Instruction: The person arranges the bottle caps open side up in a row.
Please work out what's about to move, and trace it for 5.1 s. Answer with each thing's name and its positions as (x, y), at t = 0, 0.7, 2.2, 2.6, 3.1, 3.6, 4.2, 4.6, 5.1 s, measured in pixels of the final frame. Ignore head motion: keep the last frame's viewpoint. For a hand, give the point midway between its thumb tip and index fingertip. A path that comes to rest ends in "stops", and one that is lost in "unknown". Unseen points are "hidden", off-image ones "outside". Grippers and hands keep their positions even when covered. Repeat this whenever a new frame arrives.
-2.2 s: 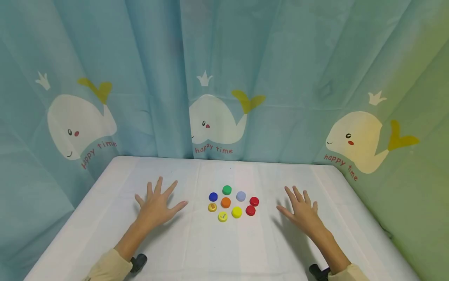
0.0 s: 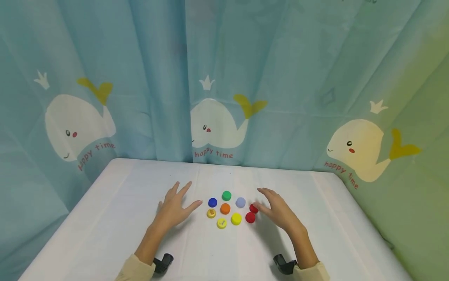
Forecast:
left hand: (195, 192) (196, 197) (216, 224) (217, 225) (218, 226) (219, 227) (221, 229) stops
right hand: (256, 198) (251, 202) (224, 229) (223, 228) (222, 227) (224, 227) (225, 229) stops

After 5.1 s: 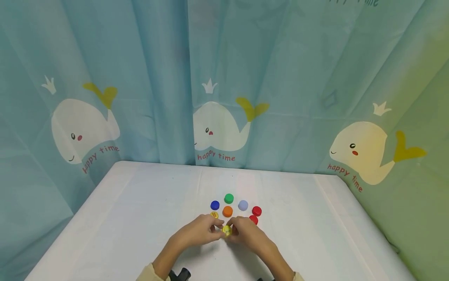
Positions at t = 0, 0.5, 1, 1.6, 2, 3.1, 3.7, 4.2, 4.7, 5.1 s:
yellow bottle cap: (227, 230) (227, 224) (225, 220) (223, 214) (225, 214) (222, 221) (215, 226) (212, 233) (209, 236) (208, 238)
left hand: (225, 232) (224, 227) (224, 222) (223, 214) (223, 213) (220, 223) (214, 229) (212, 237) (207, 241) (206, 242)
right hand: (226, 234) (226, 228) (224, 225) (224, 216) (224, 216) (220, 224) (215, 230) (214, 237) (210, 241) (209, 242)

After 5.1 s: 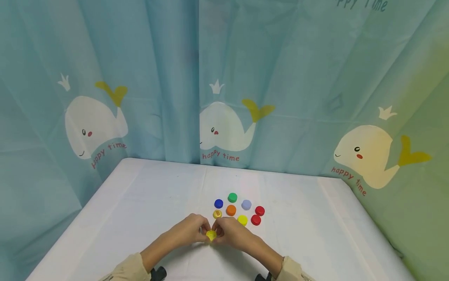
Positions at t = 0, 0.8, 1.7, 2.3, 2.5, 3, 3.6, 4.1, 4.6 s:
left hand: (209, 239) (208, 241) (206, 230) (211, 215) (213, 214) stops
right hand: (212, 239) (212, 241) (221, 233) (223, 213) (222, 213) (220, 216) stops

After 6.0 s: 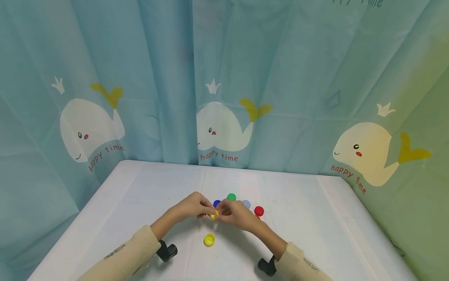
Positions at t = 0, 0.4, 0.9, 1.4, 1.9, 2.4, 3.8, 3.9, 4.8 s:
gold bottle cap: (215, 215) (217, 215) (222, 212) (222, 212) (223, 217) (221, 226) (221, 238) stops
left hand: (215, 213) (217, 213) (219, 212) (220, 214) (221, 221) (216, 227) (219, 240) (219, 240) (207, 214)
right hand: (216, 216) (218, 216) (223, 217) (223, 216) (224, 223) (224, 229) (223, 240) (223, 240) (226, 215)

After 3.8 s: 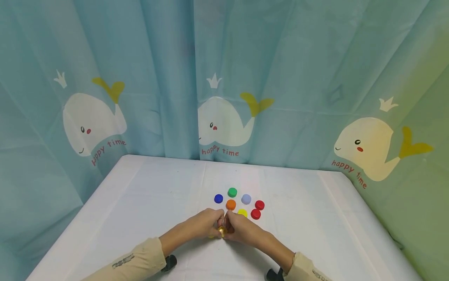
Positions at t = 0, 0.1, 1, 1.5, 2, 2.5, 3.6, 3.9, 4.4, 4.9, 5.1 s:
dark blue bottle cap: (218, 198) (218, 198) (218, 198) (218, 198) (218, 199) (218, 198) (219, 196) (219, 195) (223, 193) (226, 197) (227, 199)
left hand: (220, 233) (220, 233) (208, 208) (214, 199) (214, 198) (215, 201) (217, 197) (216, 196) (221, 193) (225, 198) (225, 200)
right hand: (224, 232) (224, 233) (227, 209) (224, 198) (220, 199) (219, 201) (219, 199) (219, 199) (223, 195) (227, 201) (227, 203)

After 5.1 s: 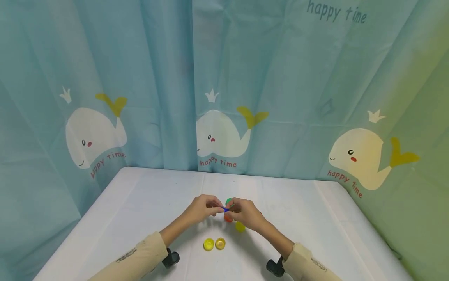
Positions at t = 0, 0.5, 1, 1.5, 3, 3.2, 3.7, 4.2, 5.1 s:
dark blue bottle cap: (225, 209) (227, 210) (231, 216) (233, 223) (233, 242) stops
left hand: (223, 210) (225, 213) (229, 218) (231, 227) (231, 247) (231, 247) (230, 241) (224, 220) (225, 217)
right hand: (225, 213) (228, 214) (232, 221) (236, 229) (236, 249) (236, 249) (237, 243) (236, 222) (230, 219)

